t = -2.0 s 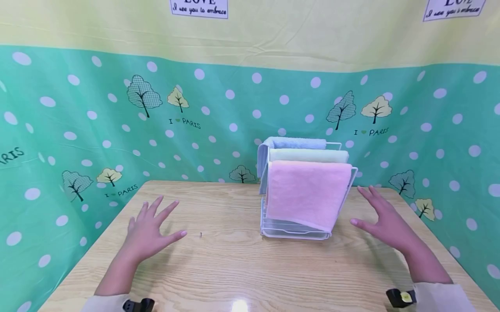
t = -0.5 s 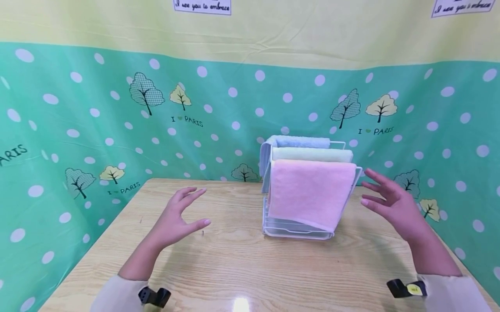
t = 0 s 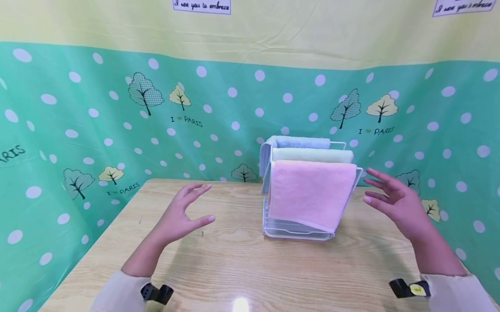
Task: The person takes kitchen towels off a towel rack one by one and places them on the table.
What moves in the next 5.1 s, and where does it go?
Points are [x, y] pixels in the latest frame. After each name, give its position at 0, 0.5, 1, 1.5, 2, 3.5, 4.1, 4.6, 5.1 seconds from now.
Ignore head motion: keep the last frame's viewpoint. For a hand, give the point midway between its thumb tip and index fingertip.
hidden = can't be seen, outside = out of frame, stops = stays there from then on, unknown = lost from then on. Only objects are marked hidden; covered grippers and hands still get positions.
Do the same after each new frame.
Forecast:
left hand: [207, 203] [212, 198] [217, 194] [223, 191] [229, 188] [258, 181] [271, 179] [286, 177] [300, 171]
right hand: [367, 185] [368, 182] [367, 180] [362, 178] [359, 175] stops

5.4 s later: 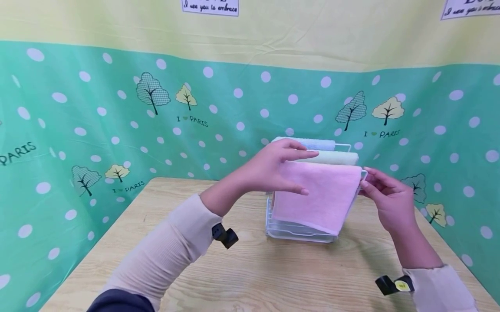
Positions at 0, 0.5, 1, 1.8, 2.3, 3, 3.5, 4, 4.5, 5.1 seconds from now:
pink towel: [315, 196] [315, 196] [315, 196] [316, 196] [317, 196] [318, 190] [321, 179] [318, 175] [318, 167] [314, 153]
left hand: [311, 174] [317, 173] [323, 171] [329, 172] [331, 171] [330, 163] [326, 148] [310, 147] [304, 136] [287, 122]

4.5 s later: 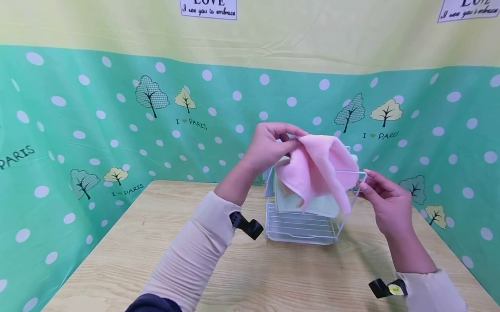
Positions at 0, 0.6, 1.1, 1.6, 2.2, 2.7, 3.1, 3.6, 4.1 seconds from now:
pink towel: [317, 169] [313, 155] [295, 151] [274, 151] [251, 150] [231, 154] [228, 161] [225, 170] [227, 180]
left hand: [302, 138] [285, 124] [265, 116] [242, 111] [213, 107] [199, 109] [197, 120] [197, 134] [202, 148]

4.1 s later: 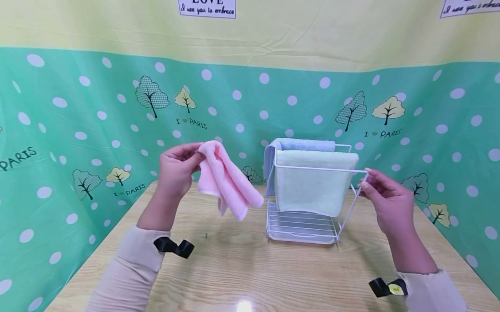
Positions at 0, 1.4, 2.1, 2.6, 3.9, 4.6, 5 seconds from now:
pink towel: [227, 180] [239, 191] [240, 199] [231, 203] [227, 208] [235, 206] [236, 205]
left hand: [201, 148] [214, 166] [215, 178] [206, 188] [203, 214] [212, 209] [212, 207]

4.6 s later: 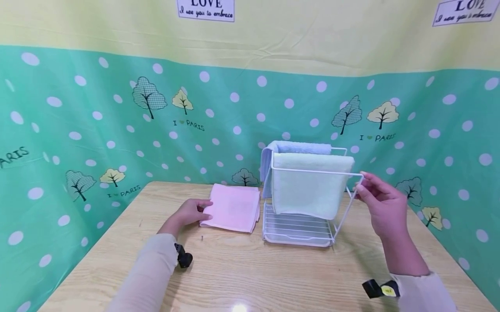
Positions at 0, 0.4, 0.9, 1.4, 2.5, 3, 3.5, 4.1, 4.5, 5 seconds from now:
left hand: [208, 211] [208, 209] [205, 205] [204, 201] [213, 190] [221, 182] [233, 175] [248, 170] [257, 171] [266, 167]

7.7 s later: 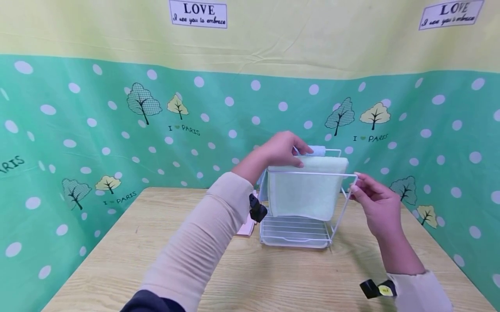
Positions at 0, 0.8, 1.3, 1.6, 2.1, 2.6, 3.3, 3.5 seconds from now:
pale green towel: [306, 187] [306, 186] [312, 174] [312, 169] [311, 160] [308, 150] [300, 136] [299, 136]
left hand: [307, 160] [312, 160] [312, 145] [309, 140] [301, 132] [292, 121] [277, 109] [274, 107]

